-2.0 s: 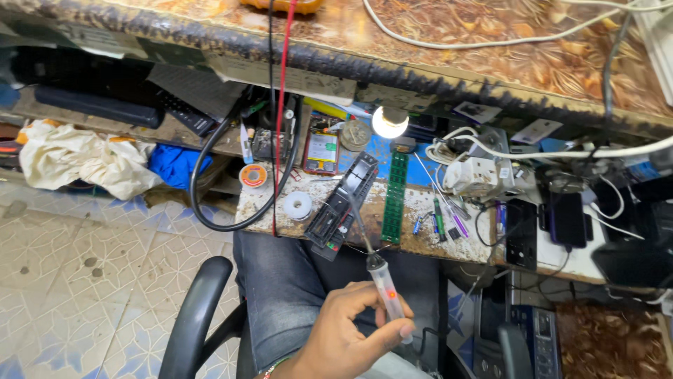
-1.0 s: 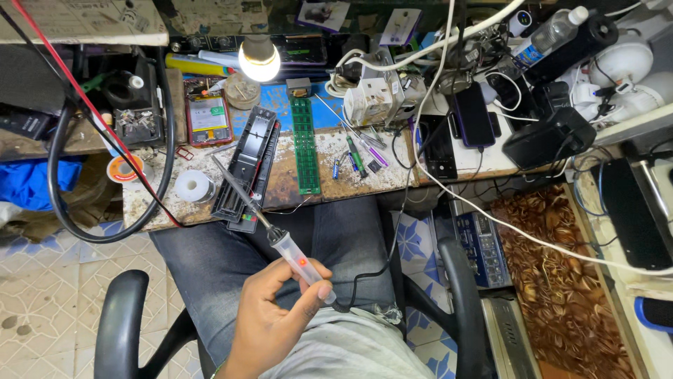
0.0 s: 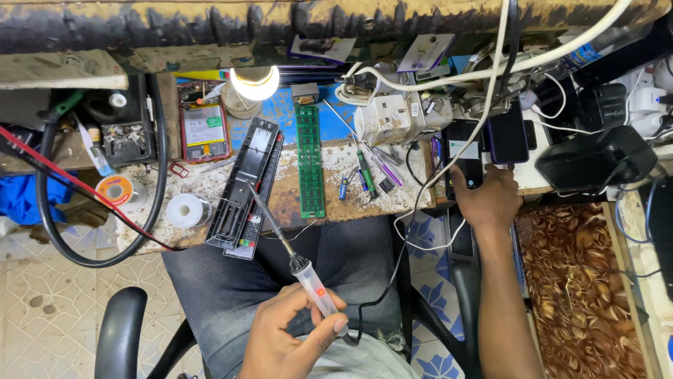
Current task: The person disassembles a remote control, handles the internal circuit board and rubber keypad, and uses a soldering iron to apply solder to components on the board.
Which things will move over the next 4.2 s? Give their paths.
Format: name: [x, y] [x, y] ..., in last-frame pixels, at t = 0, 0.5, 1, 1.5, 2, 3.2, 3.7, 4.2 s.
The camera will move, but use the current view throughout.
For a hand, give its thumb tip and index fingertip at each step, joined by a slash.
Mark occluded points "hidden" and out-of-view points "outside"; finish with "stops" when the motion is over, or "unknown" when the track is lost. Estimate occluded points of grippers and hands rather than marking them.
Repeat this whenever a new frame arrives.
soldering iron with clear handle: [308, 277] [309, 264] [328, 265] [409, 247] [392, 252] [387, 249] stops
left hand: [345, 317]/[329, 329] [349, 298]/[347, 296] [341, 297]/[337, 311] [302, 242]/[294, 230] [290, 231]/[286, 228] [306, 226]/[301, 223] stops
right hand: [456, 172]/[492, 165] outside/[347, 295] [373, 309]/[353, 270] [432, 268]/[430, 255] [397, 256]/[397, 240] [385, 249]/[386, 239] stops

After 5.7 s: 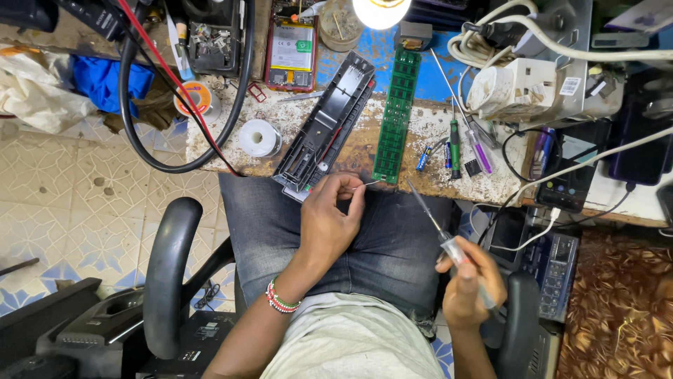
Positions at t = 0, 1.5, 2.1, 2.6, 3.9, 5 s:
soldering iron with clear handle: [452, 251] [439, 234] [441, 232] [459, 225] [448, 221] [462, 223]
right hand: [463, 271]/[458, 241] [446, 237]/[438, 218] [448, 236]/[437, 219] [461, 233]/[459, 212] [451, 225]/[460, 220] [471, 228]/[478, 224]

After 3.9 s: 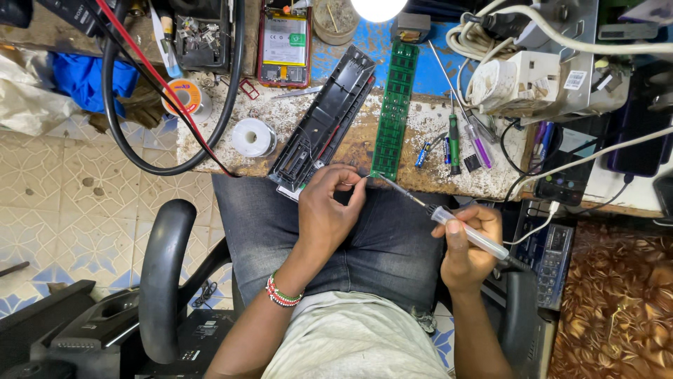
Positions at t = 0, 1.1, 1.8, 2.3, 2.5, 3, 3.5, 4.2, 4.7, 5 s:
soldering iron with clear handle: [449, 219] [463, 221] [461, 220] [415, 186] [414, 184] [425, 184] [426, 193] [421, 201] [447, 235] [465, 254]
long green circuit board: [395, 111] [395, 111] [395, 111] [398, 114] [401, 115] [406, 116] [391, 117] [392, 124] [385, 123] [385, 124]
thin solder wire: [365, 177] [369, 180] [363, 189] [363, 186] [365, 187] [374, 190] [378, 190] [361, 191] [321, 142] [332, 153]
left hand: [364, 180]/[358, 180] [365, 183]/[359, 182] [367, 181]/[365, 174] [374, 178]/[373, 175] [372, 179]/[379, 173] [386, 190]/[391, 179] [390, 194]/[395, 185] [361, 192]/[359, 189] [380, 198]/[380, 196] [387, 199]/[385, 203]
right hand: [452, 223]/[461, 217] [473, 226]/[479, 221] [471, 227]/[475, 218] [389, 189]/[393, 179] [388, 186]/[393, 177] [395, 190]/[413, 177] [398, 190]/[409, 184] [406, 194]/[403, 197] [430, 250]/[430, 233] [471, 280]/[468, 246]

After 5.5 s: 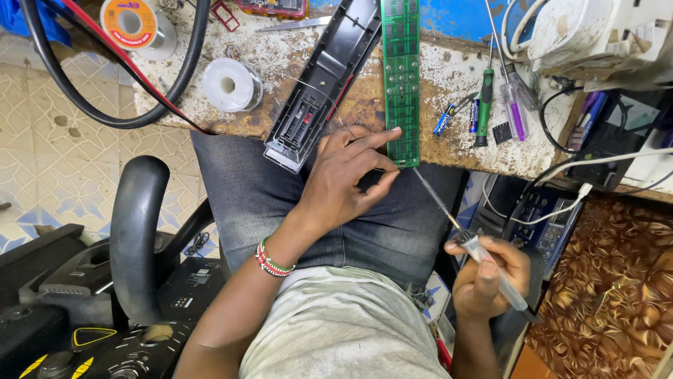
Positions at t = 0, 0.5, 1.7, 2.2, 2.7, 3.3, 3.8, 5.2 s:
soldering iron with clear handle: [476, 251] [479, 244] [472, 241] [472, 242] [486, 251] [491, 252] [482, 244] [647, 293]
left hand: [395, 169]/[391, 172] [391, 168]/[388, 172] [390, 169]/[386, 173] [389, 170]/[385, 175] [392, 177]/[380, 181] [392, 173]/[380, 166] [392, 172]/[403, 154] [394, 173]/[402, 153]
right hand: [489, 264]/[488, 242] [495, 257]/[488, 234] [487, 250]/[481, 230] [489, 253]/[482, 231] [506, 270]/[494, 241] [509, 272]/[499, 242] [496, 269]/[489, 237] outside/[605, 268]

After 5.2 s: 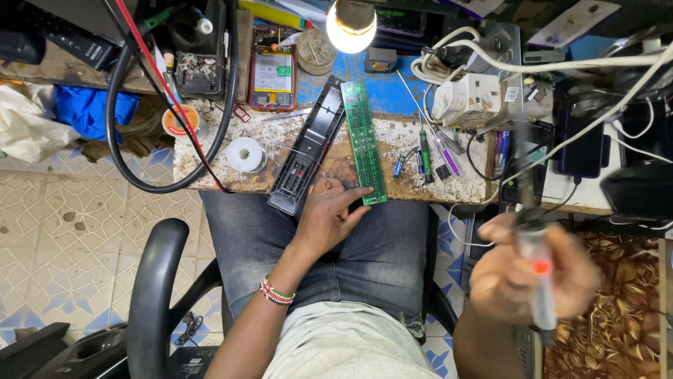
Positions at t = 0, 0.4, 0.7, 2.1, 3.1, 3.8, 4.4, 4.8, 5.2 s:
soldering iron with clear handle: [533, 242] [448, 265] [439, 267] [432, 257] [428, 255] stops
right hand: [552, 235]/[504, 230] [458, 277]/[454, 257] [442, 276]/[443, 258] [437, 265]/[438, 250] [431, 263]/[433, 249] stops

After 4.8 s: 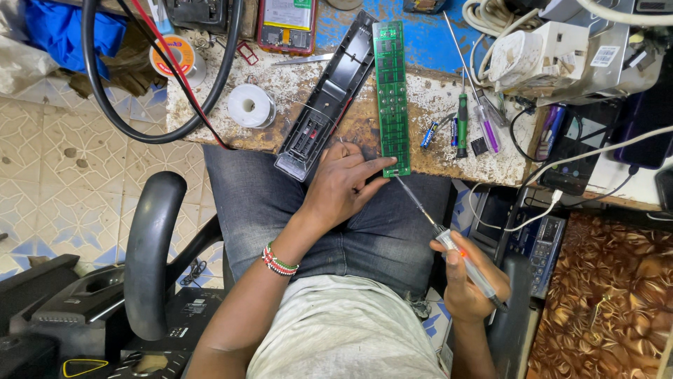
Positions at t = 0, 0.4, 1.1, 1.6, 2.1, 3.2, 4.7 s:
soldering iron with clear handle: [449, 242] [448, 241] [448, 242] [448, 242] [446, 241] [469, 254] [500, 269]
left hand: [389, 181]/[394, 161] [388, 181]/[393, 161] [388, 181]/[393, 160] [387, 181]/[393, 161] [388, 181]/[393, 160] [385, 190]/[390, 163] outside
right hand: [451, 252]/[455, 236] [451, 251]/[454, 235] [450, 252]/[454, 234] [450, 251]/[452, 234] [448, 251]/[452, 234] [475, 264]/[477, 243] [511, 281]/[510, 256]

